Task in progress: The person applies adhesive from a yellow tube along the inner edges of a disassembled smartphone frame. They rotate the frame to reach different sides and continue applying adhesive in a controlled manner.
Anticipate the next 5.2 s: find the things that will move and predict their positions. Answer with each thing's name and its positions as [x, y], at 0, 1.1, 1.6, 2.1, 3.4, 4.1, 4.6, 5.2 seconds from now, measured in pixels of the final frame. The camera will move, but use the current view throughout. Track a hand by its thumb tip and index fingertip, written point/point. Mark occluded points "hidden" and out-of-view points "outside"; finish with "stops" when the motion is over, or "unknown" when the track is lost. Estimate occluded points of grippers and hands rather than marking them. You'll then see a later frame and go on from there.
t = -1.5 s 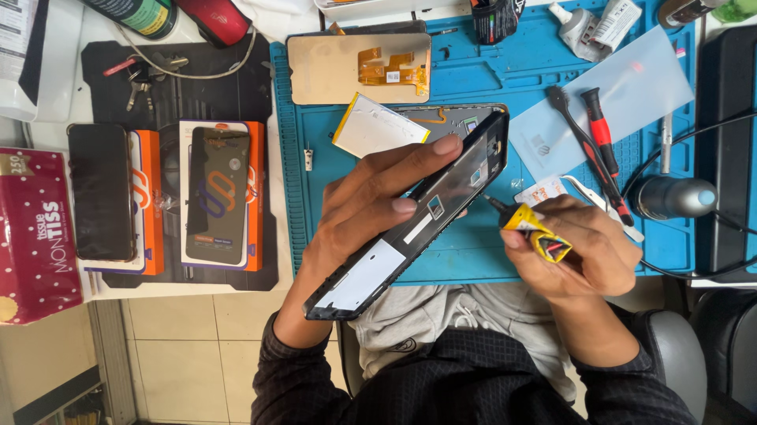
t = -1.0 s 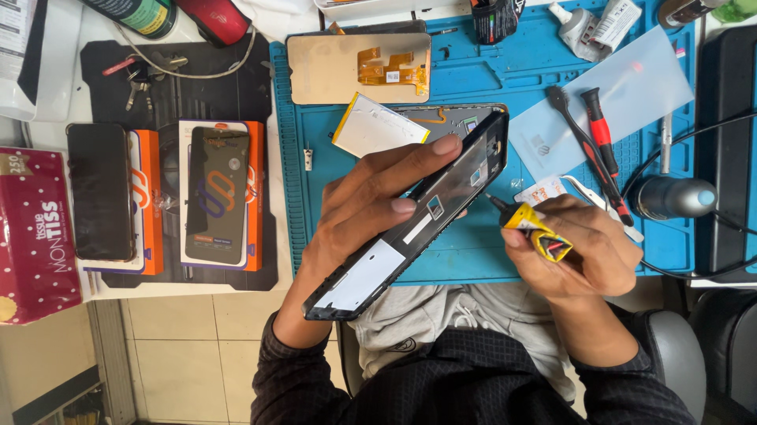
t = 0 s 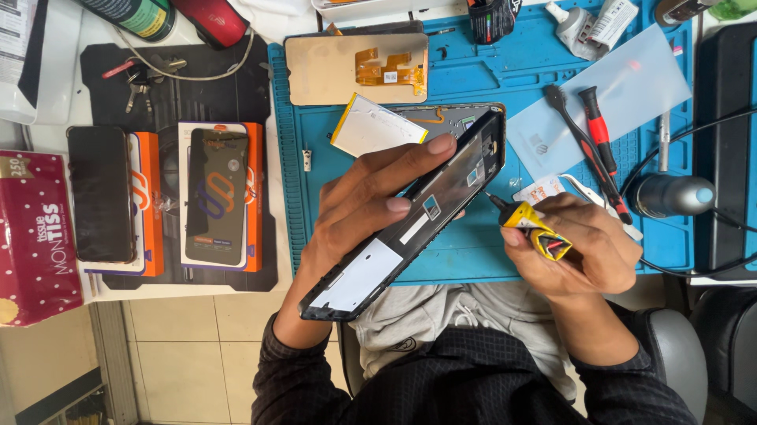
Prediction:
black smartphone frame: [409, 217] [408, 220] [408, 220] [400, 223] [404, 129] [431, 135] stops
yellow adhesive tube: [535, 229] [548, 220] [552, 219] [563, 215] [485, 288] [452, 287] [455, 285] [463, 289]
left hand: [454, 226]/[409, 197] [454, 229]/[409, 198] [452, 231]/[410, 199] [454, 240]/[406, 190] [331, 199]/[441, 145] [349, 221]/[451, 166] [350, 228]/[453, 165] [349, 233]/[462, 170]
right hand: [505, 225]/[548, 219] [516, 216]/[559, 216] [519, 215]/[561, 216] [533, 214]/[578, 205] [450, 294]/[488, 249] [425, 276]/[454, 262] [431, 277]/[459, 264] [429, 283]/[463, 267]

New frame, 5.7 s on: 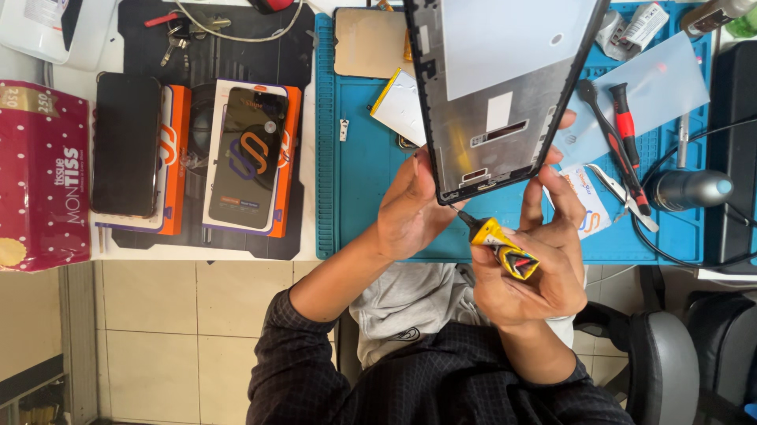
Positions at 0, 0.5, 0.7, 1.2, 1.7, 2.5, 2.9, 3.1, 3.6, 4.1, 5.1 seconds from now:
black smartphone frame: [499, 89] [503, 90] [498, 89] [501, 89] [496, 88] [495, 88] [486, 86] stops
yellow adhesive tube: [500, 246] [513, 243] [504, 244] [517, 244] [506, 244] [517, 240] [512, 241] [518, 240] [513, 241] [521, 241] [524, 239]
left hand: [419, 172]/[516, 127] [413, 172]/[512, 123] [418, 173]/[516, 122] [420, 173]/[516, 125] [418, 171]/[515, 124] [415, 164]/[516, 120] [411, 162]/[514, 116] [413, 163]/[514, 116] [414, 160]/[513, 115] stops
right hand: [472, 243]/[507, 225] [483, 242]/[514, 226] [477, 242]/[511, 228] [483, 242]/[520, 230] [476, 239]/[510, 230] [487, 238]/[524, 232] [485, 237]/[521, 230] [491, 238]/[527, 230] [485, 238]/[521, 232] [494, 240]/[530, 232] [494, 236]/[536, 233]

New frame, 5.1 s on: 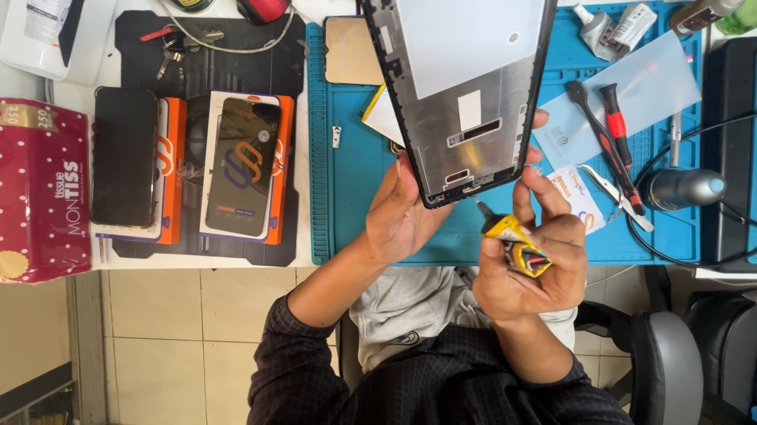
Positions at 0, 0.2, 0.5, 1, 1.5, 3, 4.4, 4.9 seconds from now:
yellow adhesive tube: [515, 241] [516, 241] [521, 239] [510, 240] [520, 239] [517, 241] [530, 240] [539, 238]
right hand: [484, 239]/[526, 234] [486, 240]/[529, 235] [494, 236]/[532, 231] [482, 237]/[519, 230] [494, 235]/[529, 230] [490, 238]/[529, 233] [500, 231]/[541, 230] [513, 232]/[544, 231]

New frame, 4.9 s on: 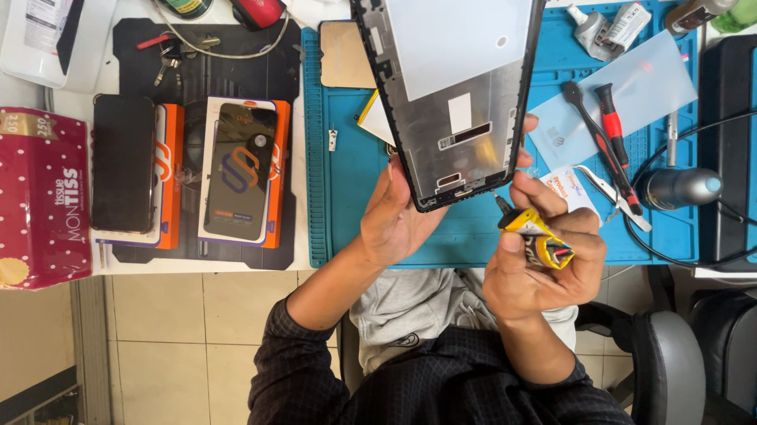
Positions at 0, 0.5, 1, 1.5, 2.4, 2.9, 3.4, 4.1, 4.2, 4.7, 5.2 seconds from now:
black smartphone frame: [455, 92] [451, 93] [449, 93] [447, 90] [448, 91] [452, 94] [455, 92] [501, 111] [506, 114] [517, 118] [515, 119]
yellow adhesive tube: [535, 235] [533, 236] [538, 237] [538, 236] [539, 237] [549, 234] [588, 219] [554, 234] [548, 236] [530, 245] [523, 245]
left hand: [390, 171]/[481, 118] [385, 170]/[480, 119] [385, 167]/[479, 126] [384, 166]/[479, 122] [386, 169]/[480, 128] [391, 173]/[479, 125] [386, 165]/[480, 113] [418, 160]/[488, 158] [419, 164]/[489, 159] [424, 168]/[486, 159] [427, 168]/[487, 162]
right hand: [508, 229]/[541, 228] [508, 232]/[540, 231] [517, 232]/[548, 233] [512, 232]/[548, 230] [518, 233]/[551, 231] [526, 232]/[558, 237] [571, 225]/[594, 214] [525, 225]/[548, 201] [523, 233]/[548, 204] [510, 235]/[530, 214] [501, 235]/[523, 215]

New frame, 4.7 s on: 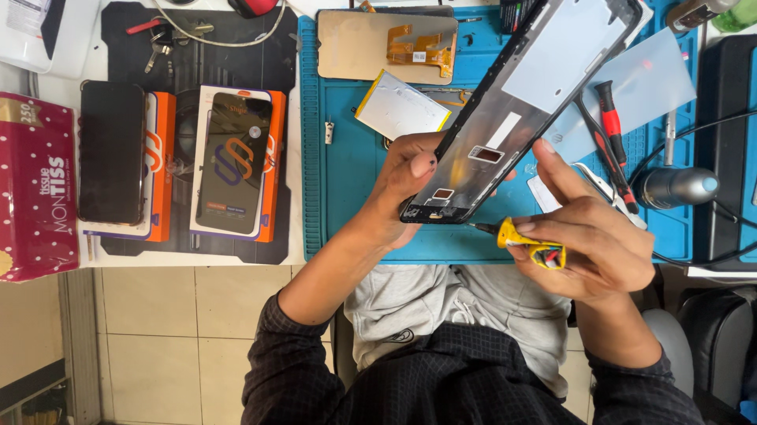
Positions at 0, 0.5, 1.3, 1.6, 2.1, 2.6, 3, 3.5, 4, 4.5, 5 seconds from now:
left hand: [422, 163]/[485, 155] [425, 163]/[486, 157] [424, 169]/[487, 160] [424, 169]/[488, 157] [425, 167]/[487, 164] [425, 168]/[488, 159] [425, 166]/[486, 161] [429, 166]/[488, 165] [431, 168]/[490, 164] [432, 174]/[492, 158] [436, 176]/[496, 160]
right hand: [508, 232]/[529, 211] [500, 232]/[522, 212] [508, 233]/[530, 213] [506, 233]/[528, 214] [498, 232]/[521, 216] [508, 231]/[533, 215] [504, 235]/[533, 221] [505, 233]/[533, 220] [507, 228]/[538, 219] [507, 238]/[537, 222] [504, 243]/[532, 228]

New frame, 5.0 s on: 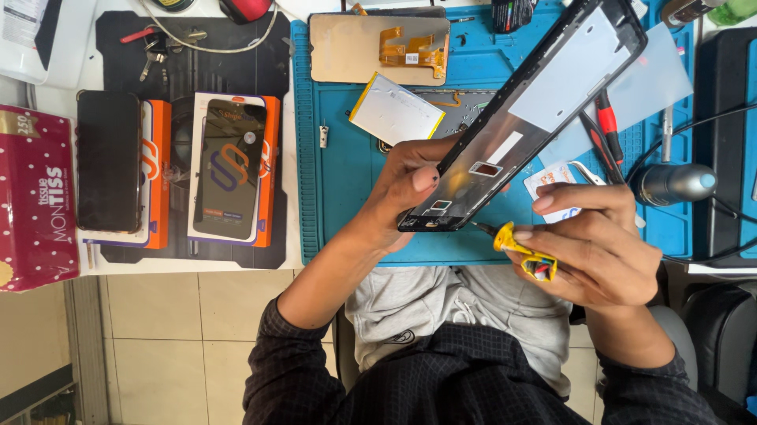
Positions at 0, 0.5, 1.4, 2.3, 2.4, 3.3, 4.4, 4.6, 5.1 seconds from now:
yellow adhesive tube: [524, 249] [532, 243] [536, 242] [549, 237] [542, 243] [539, 244] [553, 236] stops
right hand: [500, 243]/[527, 228] [506, 234]/[534, 220] [512, 231]/[541, 219] [521, 222]/[549, 212] [516, 233]/[546, 217] [514, 232]/[542, 221] [523, 219]/[555, 209] stops

